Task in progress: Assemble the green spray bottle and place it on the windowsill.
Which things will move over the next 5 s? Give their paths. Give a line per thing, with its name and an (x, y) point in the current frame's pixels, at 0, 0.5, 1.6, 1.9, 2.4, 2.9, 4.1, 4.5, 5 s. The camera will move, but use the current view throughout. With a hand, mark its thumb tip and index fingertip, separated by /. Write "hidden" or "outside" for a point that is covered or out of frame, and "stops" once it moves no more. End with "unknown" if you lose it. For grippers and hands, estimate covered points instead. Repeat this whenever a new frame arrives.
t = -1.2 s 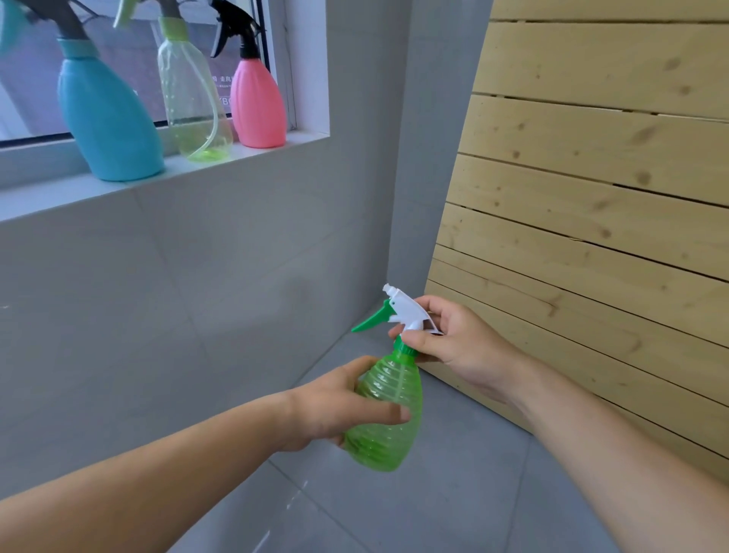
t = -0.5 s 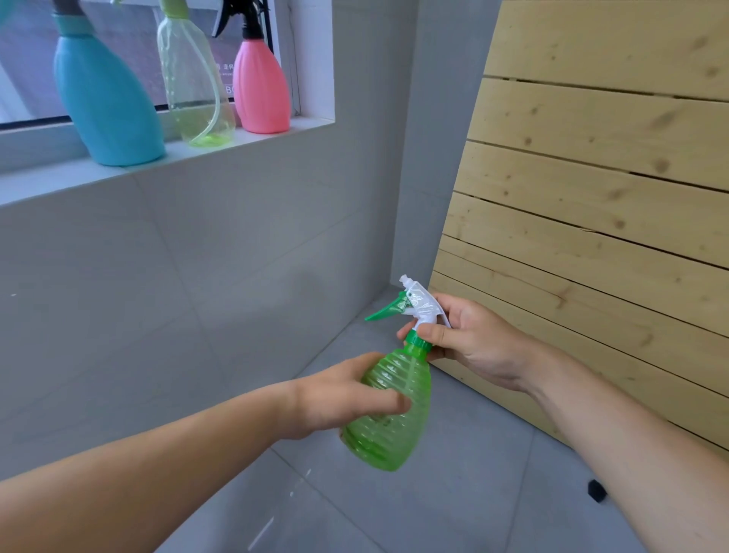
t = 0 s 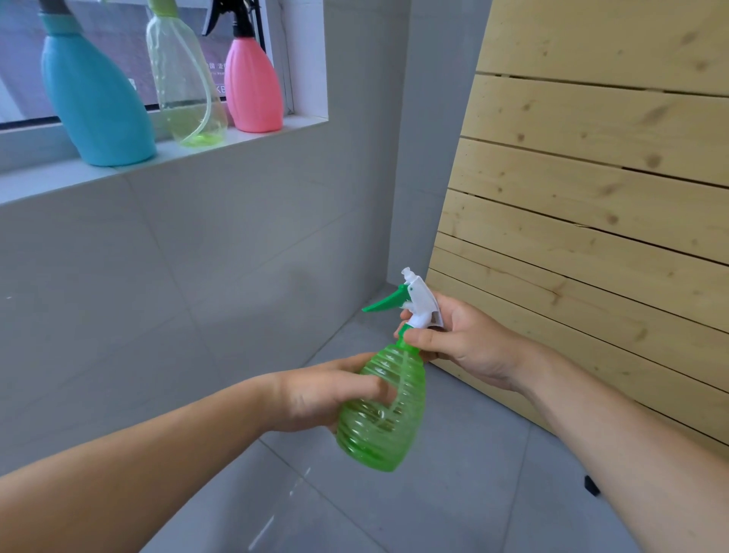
green ribbed spray bottle with white sprayer: (393, 380) (393, 379) (398, 367) (395, 368) (392, 362) (394, 365) (393, 345) (389, 338) (350, 292)
left hand: (393, 402)/(410, 372) (390, 397)/(403, 372) (410, 391)/(405, 364) (408, 390)/(400, 361) (407, 383)/(396, 359) (409, 388)/(397, 361) (403, 365)/(409, 348) (410, 363)/(388, 343) (367, 296)/(358, 290)
right hand: (404, 336)/(398, 315) (414, 341)/(397, 316) (402, 316)/(404, 305) (393, 314)/(402, 306) (401, 313)/(399, 303) (397, 315)/(402, 313) (412, 306)/(401, 298) (400, 297)/(389, 296) (376, 280)/(367, 271)

